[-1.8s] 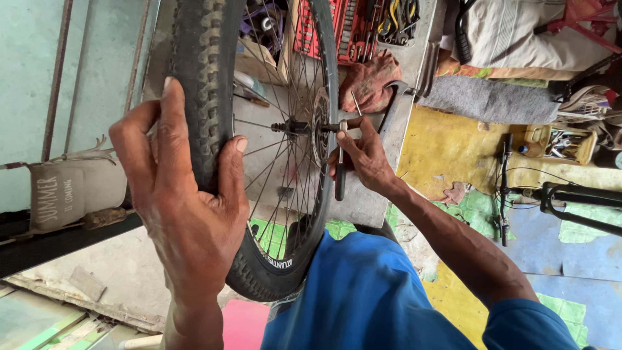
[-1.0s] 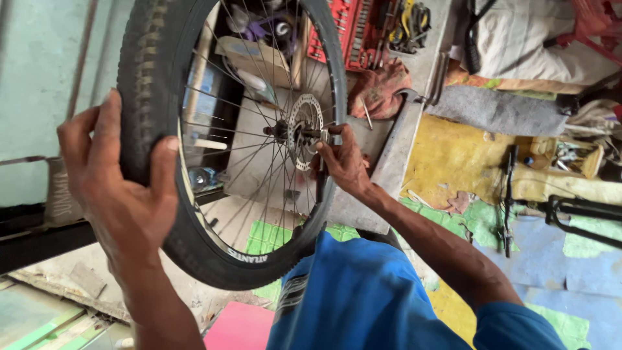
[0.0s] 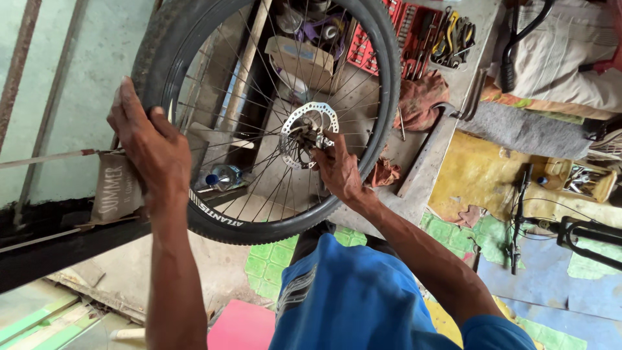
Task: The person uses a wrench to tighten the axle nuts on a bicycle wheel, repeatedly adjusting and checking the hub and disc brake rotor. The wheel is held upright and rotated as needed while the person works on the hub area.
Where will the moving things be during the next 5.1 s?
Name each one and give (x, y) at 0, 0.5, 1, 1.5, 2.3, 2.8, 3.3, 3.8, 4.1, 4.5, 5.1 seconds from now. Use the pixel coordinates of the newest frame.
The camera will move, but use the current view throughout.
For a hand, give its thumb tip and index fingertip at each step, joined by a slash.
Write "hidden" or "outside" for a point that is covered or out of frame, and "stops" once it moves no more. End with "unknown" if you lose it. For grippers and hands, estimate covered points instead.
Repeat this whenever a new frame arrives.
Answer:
black-handled ratchet wrench: (324, 165) (329, 171) (353, 171) (338, 153) (327, 136) (330, 139) (330, 139) (334, 147) (333, 150) (337, 146) (340, 142)
small dark socket bit: (319, 140) (316, 166) (338, 175) (326, 156) (317, 141) (319, 143) stops
left hand: (160, 114)/(127, 85) (306, 162)/(318, 166) (332, 165)/(337, 168) (317, 154)/(327, 152) (322, 148)/(312, 142) (327, 154)/(313, 145) (326, 153)/(312, 144) (323, 154)/(313, 145) (320, 157)/(311, 145) (325, 158)/(314, 148) (314, 151)/(324, 154)
right hand: (316, 152)/(326, 132) (325, 171)/(329, 154) (353, 178)/(348, 163) (346, 155)/(339, 148) (332, 136)/(328, 131) (335, 139)/(331, 134) (337, 141)/(332, 137) (333, 151)/(338, 152) (337, 154)/(338, 154) (341, 148)/(343, 149) (344, 140)/(339, 139)

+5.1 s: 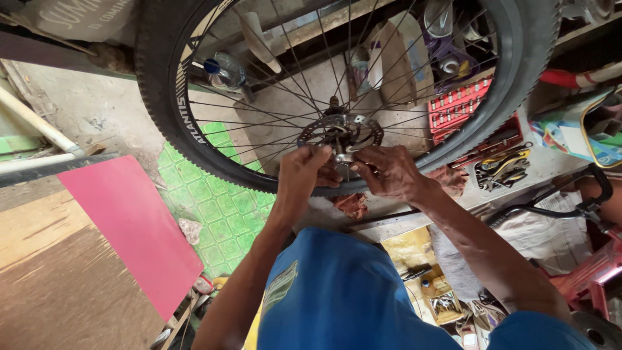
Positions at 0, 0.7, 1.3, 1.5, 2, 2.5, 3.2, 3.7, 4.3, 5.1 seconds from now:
black-handled ratchet wrench: (354, 160) (354, 158) (354, 158) (353, 157) (352, 156) (353, 154) (352, 221) (368, 234) (347, 245) (377, 205)
claw hammer with long dark handle: (389, 219) (389, 219) (389, 219) (389, 219) (389, 219) (389, 219) (389, 219) (389, 219) (389, 219) (404, 219)
small dark socket bit: (340, 149) (341, 148) (342, 149) (342, 148) (341, 146) (341, 144) (333, 212) (342, 222) (328, 206) (331, 138)
left hand: (329, 149)/(333, 159) (332, 143)/(335, 152) (332, 144)/(337, 154) (333, 145)/(337, 154) (332, 143)/(339, 151) (327, 143)/(340, 148) (334, 198)/(342, 205) (347, 203)/(353, 210) (328, 191)/(334, 196) (324, 146)/(327, 144)
right hand: (358, 163)/(356, 157) (356, 162)/(356, 158) (358, 162)/(361, 165) (358, 162)/(364, 161) (359, 159)/(368, 155) (361, 156)/(368, 152) (360, 219)/(364, 217) (362, 238)/(367, 220) (345, 245)/(347, 234) (408, 202)/(425, 211)

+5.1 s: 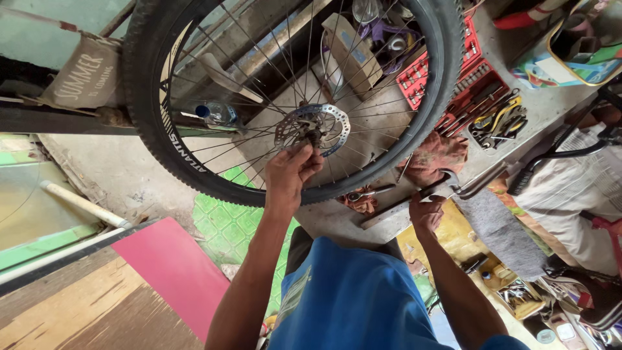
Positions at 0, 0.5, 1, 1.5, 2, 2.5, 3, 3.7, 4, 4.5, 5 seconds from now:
claw hammer with long dark handle: (413, 199) (424, 204) (461, 199) (331, 143) (338, 138) (344, 139) (344, 138) (324, 133) (318, 135) (332, 131) (333, 131)
right hand: (417, 184)/(437, 188) (423, 187)/(438, 192) (445, 189)/(449, 190) (312, 152)/(316, 142) (319, 149)/(316, 144) (325, 150)/(324, 148) (323, 150)/(326, 151) (321, 145)/(324, 142) (323, 147)/(327, 142) (325, 144)/(329, 141) (327, 146)/(333, 139)

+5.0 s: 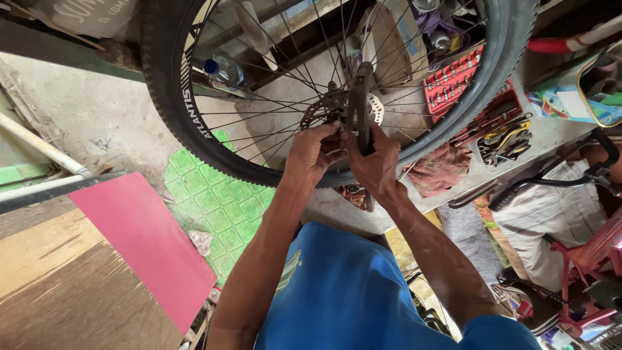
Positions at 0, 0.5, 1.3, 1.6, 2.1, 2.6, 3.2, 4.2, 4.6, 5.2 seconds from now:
claw hammer with long dark handle: (362, 122) (383, 180) (362, 167) (373, 181) (380, 168) (377, 124) (379, 187) (360, 169) (359, 169) (355, 188)
right hand: (347, 135)/(353, 128) (379, 173)/(382, 173) (370, 172)/(370, 169) (374, 175)/(376, 172) (371, 165)/(378, 166) (341, 135)/(344, 128) (371, 174)/(371, 176) (366, 173)/(369, 171) (370, 174)/(370, 171) (371, 185)/(370, 174)

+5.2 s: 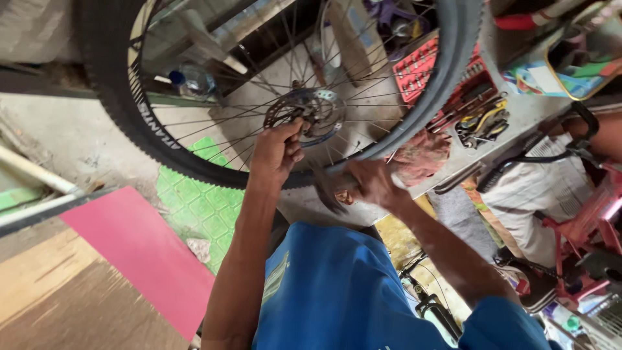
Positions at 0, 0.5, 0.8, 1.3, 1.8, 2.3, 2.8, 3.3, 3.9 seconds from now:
black-handled ratchet wrench: (344, 183) (344, 183) (344, 183) (344, 183) (345, 186) (340, 188) (338, 185) (336, 192) (334, 203)
claw hammer with long dark handle: (333, 185) (417, 181) (415, 173) stops
left hand: (298, 121)/(305, 126) (286, 154)/(284, 155) (229, 320)/(217, 297) (236, 288)/(220, 270) (235, 268)/(221, 249) (230, 243)/(218, 223) (228, 236)/(211, 212) (165, 121)/(99, 54) outside
right hand: (350, 180)/(347, 169) (391, 193)/(394, 178) (356, 188)/(356, 173) (343, 188)/(339, 176) (337, 198)/(337, 173) (347, 192)/(331, 174) (338, 187)/(325, 174) (326, 196)/(321, 178) (348, 183)/(353, 170)

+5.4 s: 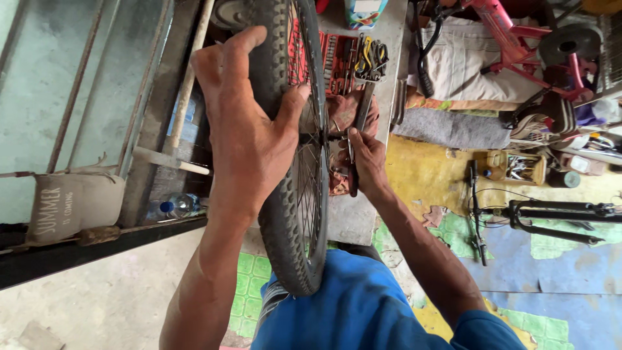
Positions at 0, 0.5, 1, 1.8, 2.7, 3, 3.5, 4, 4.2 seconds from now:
black-handled ratchet wrench: (352, 163) (361, 161) stops
left hand: (296, 95)/(259, 41) (321, 85)/(296, 44) (323, 82)/(306, 48) (310, 74)/(291, 44) (309, 78)/(293, 48) stops
right hand: (353, 129)/(342, 136) (361, 128)/(352, 139) (360, 126)/(354, 143) (364, 128)/(354, 122) (361, 132)/(352, 125) (360, 131)/(350, 124) (360, 135)/(352, 127) stops

